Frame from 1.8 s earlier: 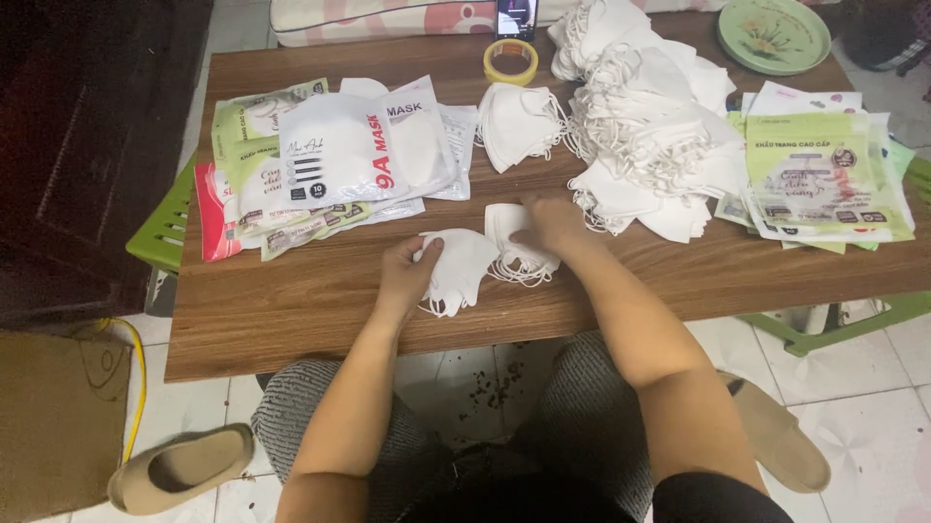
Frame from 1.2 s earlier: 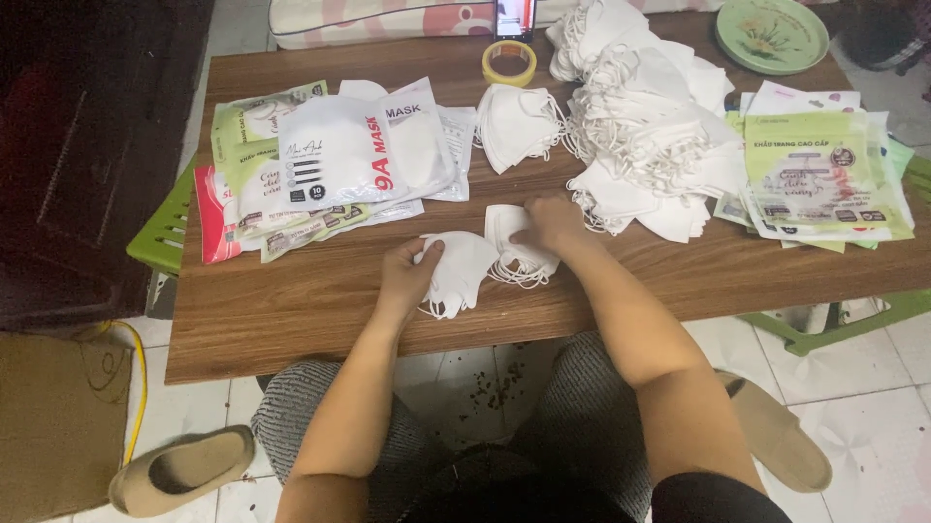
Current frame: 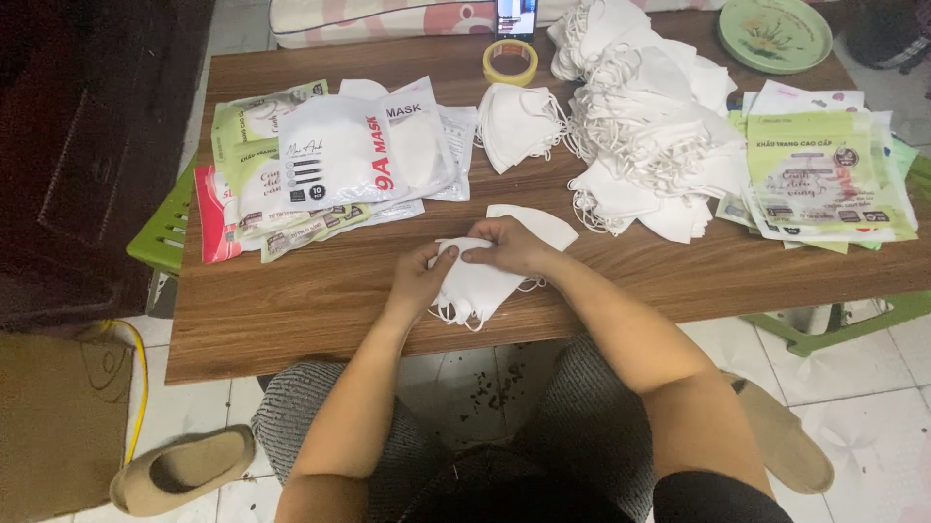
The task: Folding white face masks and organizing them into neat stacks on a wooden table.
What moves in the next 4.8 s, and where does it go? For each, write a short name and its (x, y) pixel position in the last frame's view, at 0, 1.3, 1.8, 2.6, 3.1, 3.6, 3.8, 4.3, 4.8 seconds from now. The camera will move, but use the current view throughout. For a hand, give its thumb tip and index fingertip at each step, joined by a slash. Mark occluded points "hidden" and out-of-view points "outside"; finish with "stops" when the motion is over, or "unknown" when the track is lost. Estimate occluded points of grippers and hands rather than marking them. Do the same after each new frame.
white folded face mask: (477, 279) (458, 263) hidden hidden hidden hidden hidden hidden hidden
white folded face mask: (541, 227) (521, 227) (483, 263) (474, 268) (469, 263) (469, 256) (467, 244) (442, 233) hidden
white folded face mask: hidden hidden hidden (550, 228) (515, 232) (509, 227) (507, 221) (514, 232) (435, 279)
left hand: (458, 250)/(463, 251) (437, 242)/(442, 243) (443, 241)/(449, 242) (455, 246)/(456, 246) (438, 248)/(439, 220) (449, 254)/(456, 239) (447, 242)/(457, 229) (433, 237)/(435, 226) (424, 272)/(424, 271)
right hand: (465, 254)/(465, 250) (523, 200)/(521, 192) (480, 234)/(479, 226) (471, 241)/(470, 234) (514, 242)/(532, 227) (523, 229)/(534, 224) (525, 223)/(537, 219) (524, 213)/(526, 200) (485, 247)/(481, 236)

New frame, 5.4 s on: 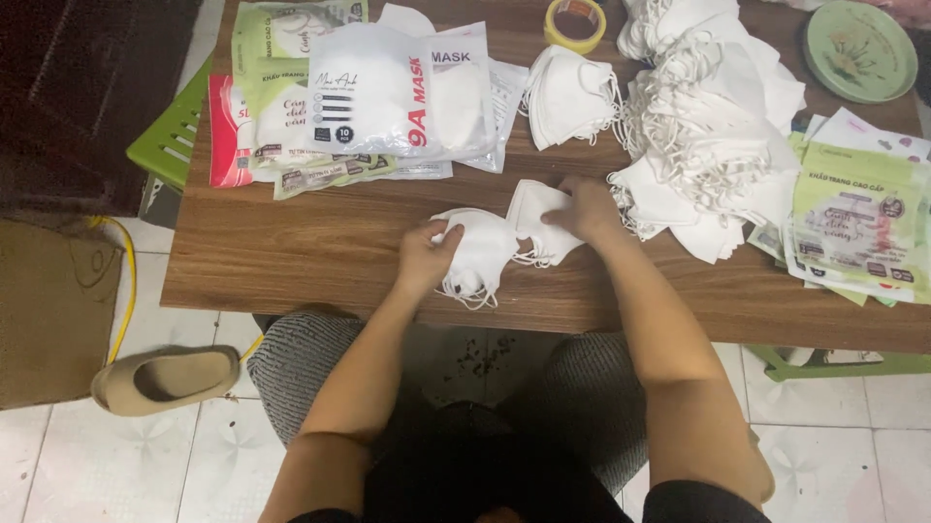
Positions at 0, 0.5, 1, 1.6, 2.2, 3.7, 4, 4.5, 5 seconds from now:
white folded face mask: (541, 215) (561, 189) (508, 230) (493, 244) (492, 242) (471, 239) hidden hidden hidden
white folded face mask: hidden hidden hidden (555, 186) (555, 186) (523, 198) (487, 230) (486, 238) (495, 244)
left hand: (462, 227)/(460, 227) (453, 212)/(458, 211) (459, 208)/(471, 213) (463, 210)/(477, 214) (457, 210)/(472, 213) (455, 211)/(461, 211) (446, 205)/(461, 215) (459, 226)/(464, 199) (471, 231)/(481, 222)
right hand: (547, 218)/(560, 195) (578, 174)/(587, 159) (521, 204)/(525, 192) (503, 218)/(506, 208) (501, 213)/(501, 202) (534, 197)/(534, 172) (495, 222)/(498, 197) (506, 211)/(513, 190) (553, 147)/(573, 118)

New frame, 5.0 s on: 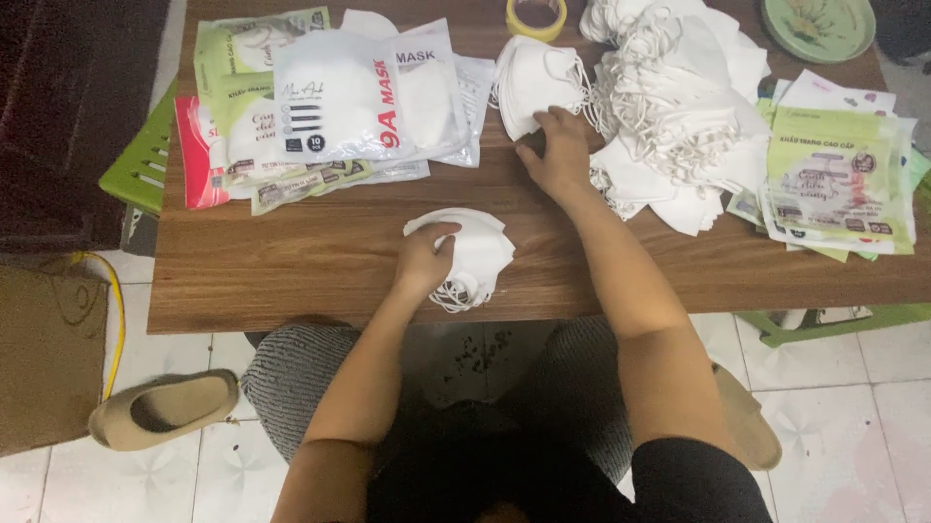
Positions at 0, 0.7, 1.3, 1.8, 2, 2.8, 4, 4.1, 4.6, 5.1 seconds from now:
small stack of white masks: (538, 84) (555, 63) (529, 192) (530, 191) stops
white folded face mask: hidden hidden (532, 183) (525, 185) (498, 210) (473, 241) (466, 236) (466, 237) (468, 242) (468, 246)
left hand: (449, 237)/(458, 227) (446, 235)/(456, 226) (447, 236)/(456, 226) (453, 220)/(456, 219) (452, 216)/(455, 215) (436, 209)/(457, 225) (443, 208)/(456, 219) (447, 213)/(458, 220) stops
right hand: (521, 146)/(538, 115) (565, 87)/(576, 66) (563, 164)/(566, 153) (561, 158)/(558, 152) (529, 180)/(526, 176) (499, 205)/(499, 204) (489, 202)/(486, 201) (488, 202)/(486, 201) (534, 193)/(556, 152) (537, 197)/(554, 155)

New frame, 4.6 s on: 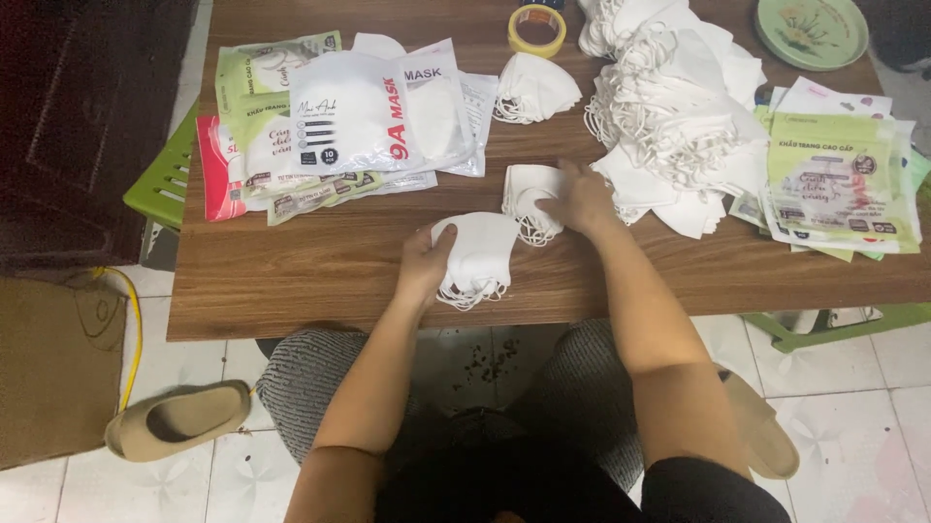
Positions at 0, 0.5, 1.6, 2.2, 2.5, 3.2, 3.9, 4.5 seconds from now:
white folded face mask: (535, 192) (533, 192) (490, 236) (492, 252) (480, 249) stops
left hand: (458, 225)/(464, 226) (459, 225)/(465, 226) (442, 218)/(456, 225) (440, 217)/(458, 228) (441, 215)/(457, 229) (454, 240)/(460, 225) stops
right hand: (540, 202)/(561, 162) (544, 205)/(559, 165) (490, 223)/(490, 213) (495, 225)/(496, 218) (481, 230)/(481, 223) (536, 206)/(549, 170) (536, 205)/(553, 170) (538, 190)/(547, 175)

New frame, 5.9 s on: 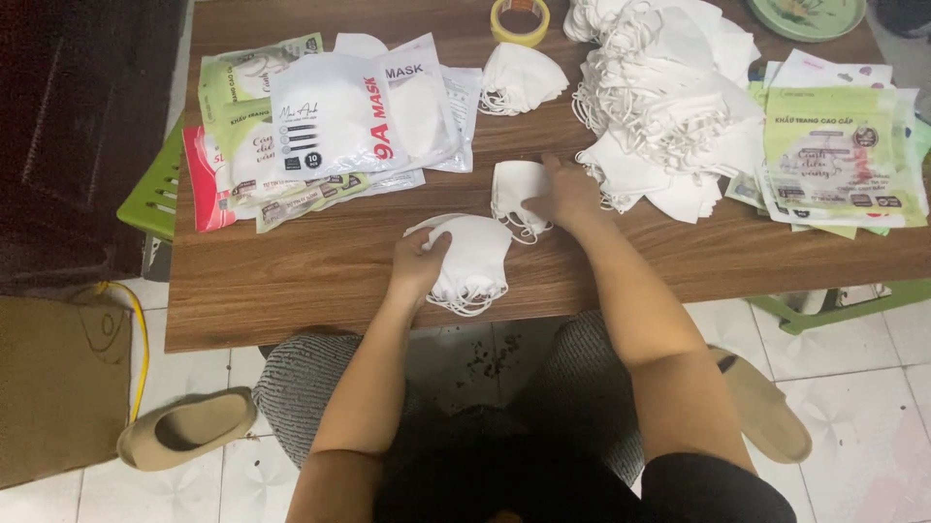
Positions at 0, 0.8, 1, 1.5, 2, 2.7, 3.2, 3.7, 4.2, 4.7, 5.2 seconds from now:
white folded face mask: (471, 253) (448, 239) hidden hidden hidden hidden hidden hidden hidden hidden hidden
white folded face mask: (521, 189) (502, 208) (479, 234) (477, 246) (471, 239) (468, 240) (465, 236) hidden hidden hidden hidden
white folded face mask: hidden hidden hidden (518, 181) (518, 181) (517, 188) (524, 171) (476, 233) (472, 242) stops
white folded face mask: hidden hidden hidden hidden hidden hidden hidden (533, 177) (533, 177) (517, 188) (516, 188)
left hand: (444, 232)/(438, 231) (419, 217)/(426, 211) (427, 219)/(441, 215) (442, 221)/(456, 221) (434, 221)/(449, 220) (432, 221)/(445, 221) (428, 218)/(439, 217) (430, 218)/(444, 220) (442, 222)/(451, 224) (435, 232)/(418, 196) (434, 235)/(444, 219)
right hand: (527, 205)/(546, 160) (510, 183)/(512, 174) (488, 213)/(486, 203) (478, 222)/(477, 216) (499, 182)/(502, 177) (531, 202)/(538, 161) (547, 146)/(552, 138) (487, 211)/(487, 203) (478, 216)/(479, 212) (523, 198)/(540, 153) (522, 197)/(533, 157)

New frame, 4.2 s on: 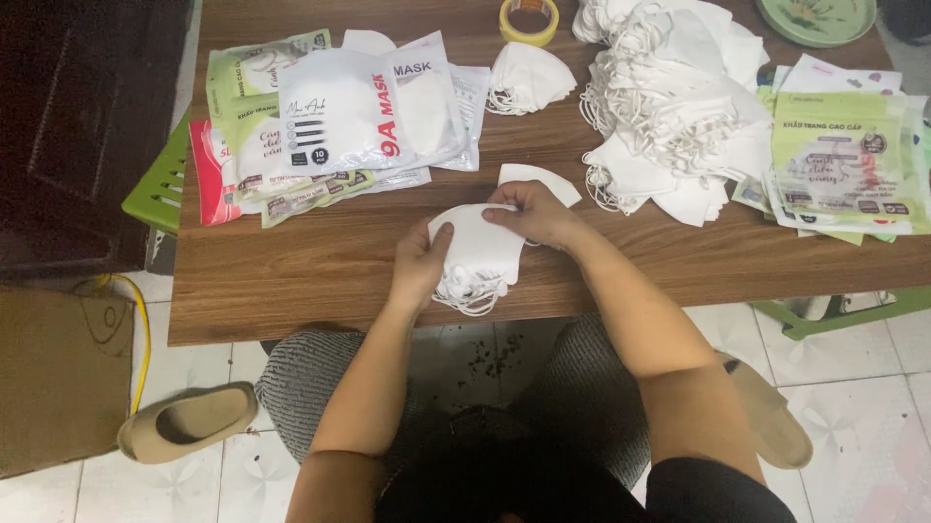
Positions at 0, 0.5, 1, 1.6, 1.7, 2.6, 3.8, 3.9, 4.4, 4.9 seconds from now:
white folded face mask: (541, 179) (524, 189) (523, 188) (527, 174) (516, 200) (478, 261) hidden hidden hidden hidden
white folded face mask: hidden hidden hidden hidden hidden (517, 179) (483, 239) (482, 239) (462, 229) (368, 197)
left hand: (449, 221)/(458, 223) (442, 230)/(425, 194) (440, 234)/(451, 218) (443, 232)/(450, 216) (448, 221)/(452, 216) (454, 228)/(456, 228) (433, 216)/(441, 213) (437, 215)/(447, 214) (429, 215)/(436, 207) (314, 200)/(321, 193)
right hand: (485, 216)/(485, 212) (529, 199)/(548, 154) (529, 198)/(540, 157) (543, 152)/(548, 144) (522, 176)/(524, 164) (528, 184)/(557, 160) (486, 214)/(489, 210) (485, 217)/(487, 213) (481, 194)/(481, 190) (443, 298)/(433, 275)

